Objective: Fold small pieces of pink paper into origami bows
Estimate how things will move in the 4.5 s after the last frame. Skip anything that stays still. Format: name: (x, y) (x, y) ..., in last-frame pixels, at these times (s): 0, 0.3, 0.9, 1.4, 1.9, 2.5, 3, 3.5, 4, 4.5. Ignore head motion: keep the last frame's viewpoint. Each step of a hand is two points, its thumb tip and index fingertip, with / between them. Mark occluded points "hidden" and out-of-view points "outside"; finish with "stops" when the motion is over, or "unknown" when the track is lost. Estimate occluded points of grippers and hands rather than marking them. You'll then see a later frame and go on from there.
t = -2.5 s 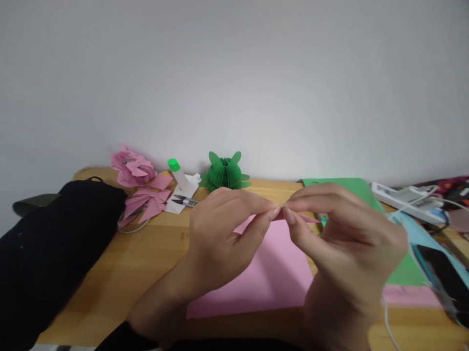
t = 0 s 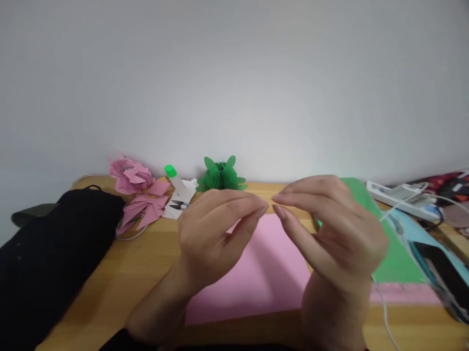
small pink paper square: (269, 203) (271, 207) (275, 196) (277, 192) (271, 200) (270, 206) (272, 203) (278, 204) (275, 203) (265, 209)
left hand: (260, 204)/(269, 210) (264, 207)/(273, 213) (239, 195)/(251, 197) (258, 200)/(266, 201) (270, 214)/(274, 201) (270, 210)/(271, 204) (259, 207)/(255, 224) (243, 203)/(286, 195) (236, 205)/(269, 194) (257, 208)/(265, 209)
right hand: (281, 207)/(278, 207) (278, 208)/(276, 211) (294, 200)/(294, 203) (287, 187)/(291, 185) (280, 195)/(284, 190) (269, 221)/(274, 195) (284, 198)/(282, 190) (273, 210)/(275, 190) (277, 202)/(277, 210) (269, 211)/(265, 210)

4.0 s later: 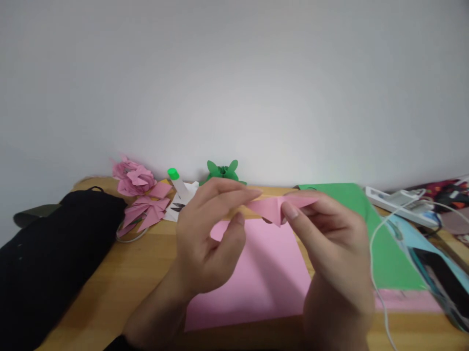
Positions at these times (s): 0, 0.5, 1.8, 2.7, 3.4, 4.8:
small pink paper square: (277, 208) (267, 214) (275, 208) (289, 204) (264, 211) (272, 208)
left hand: (240, 209)/(272, 200) (260, 212)/(268, 214) (254, 202)/(259, 212) (237, 196)/(246, 198) (260, 211)/(267, 209) (258, 200)/(267, 201)
right hand: (279, 207)/(279, 215) (271, 216)/(268, 215) (293, 208)/(296, 217) (302, 200)/(303, 202) (273, 211)/(274, 208) (283, 206)/(283, 191)

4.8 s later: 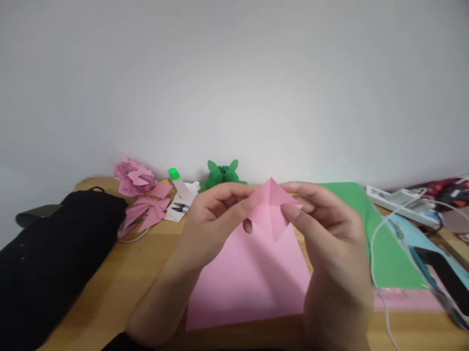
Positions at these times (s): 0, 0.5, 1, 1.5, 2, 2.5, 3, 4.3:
small pink paper square: (272, 207) (270, 202) (266, 204) (276, 217) (270, 208) (266, 206) (267, 213) (265, 224)
left hand: (258, 198)/(267, 199) (251, 196)/(257, 191) (257, 207)/(274, 204) (248, 206)/(277, 205) (262, 199)/(266, 201) (269, 211)/(274, 201) (272, 207)/(280, 218) (272, 223)/(272, 209)
right hand: (282, 204)/(282, 189) (281, 201)/(277, 190) (271, 206)/(261, 203) (291, 208)/(290, 211) (281, 212)/(274, 189) (276, 205)/(275, 204) (276, 206)/(276, 212) (272, 212)/(272, 217)

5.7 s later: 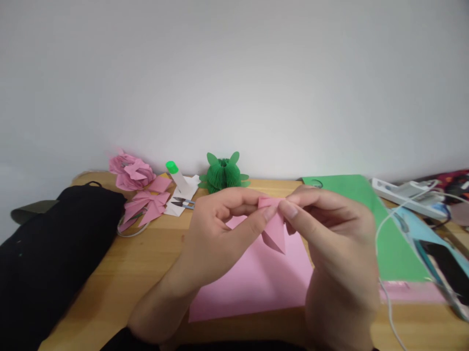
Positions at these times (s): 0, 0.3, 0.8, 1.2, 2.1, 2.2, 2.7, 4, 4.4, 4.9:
small pink paper square: (273, 222) (274, 223) (273, 223) (273, 224) (271, 223) (271, 223) (272, 219) (277, 212) (277, 216) (279, 208)
left hand: (275, 210)/(281, 209) (276, 210)/(279, 207) (277, 211)/(279, 209) (277, 209)/(279, 211) (270, 203)/(275, 208) (269, 203)/(275, 209) (268, 202)/(276, 208) (272, 206)/(275, 216) (277, 207)/(280, 218) (276, 202)/(279, 213)
right hand: (277, 205)/(280, 215) (277, 205)/(280, 215) (278, 205)/(282, 217) (278, 205)/(282, 217) (278, 207)/(281, 216) (278, 206)/(281, 217) (278, 204)/(283, 210) (288, 202)/(291, 211) (284, 206)/(288, 220) (289, 200)/(292, 219)

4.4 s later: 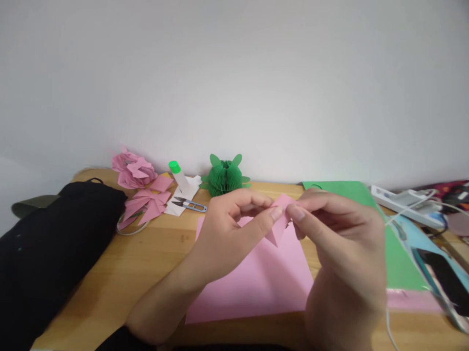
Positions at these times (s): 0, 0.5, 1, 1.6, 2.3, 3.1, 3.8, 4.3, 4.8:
small pink paper square: (279, 217) (282, 210) (284, 209) (279, 209) (280, 206) (278, 219) (277, 217) (277, 215) (281, 212)
left hand: (280, 209)/(282, 220) (278, 204)/(282, 215) (273, 203)/(277, 213) (286, 216)/(284, 224) (262, 203)/(269, 211) (266, 216)/(272, 226) (263, 213)/(267, 223) (270, 215)/(276, 223) (260, 209)/(270, 221)
right hand: (286, 208)/(290, 222) (291, 203)/(294, 221) (297, 203)/(300, 213) (292, 206)/(293, 214) (290, 203)/(288, 211) (283, 214)/(286, 226) (287, 213)/(289, 222) (284, 215)/(286, 228) (302, 210)/(302, 218)

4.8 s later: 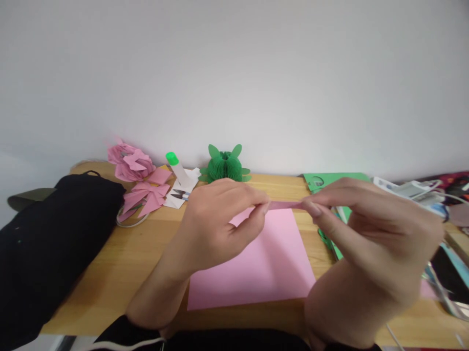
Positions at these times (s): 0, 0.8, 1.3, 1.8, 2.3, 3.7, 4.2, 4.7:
small pink paper square: (284, 205) (286, 206) (294, 191) (286, 194) (262, 190) (275, 203) (282, 194) (278, 198)
left hand: (261, 202)/(272, 214) (271, 203)/(279, 212) (254, 183)/(266, 183) (279, 207)/(295, 185) (262, 199)/(281, 192) (260, 191)/(263, 214) (289, 206)/(302, 189) (276, 199)/(283, 211)
right hand: (305, 203)/(306, 210) (300, 203)/(300, 213) (314, 186)/(320, 198) (302, 184)/(305, 203) (274, 198)/(283, 231) (289, 221)/(283, 202) (288, 202)/(290, 207) (279, 200)/(310, 187)

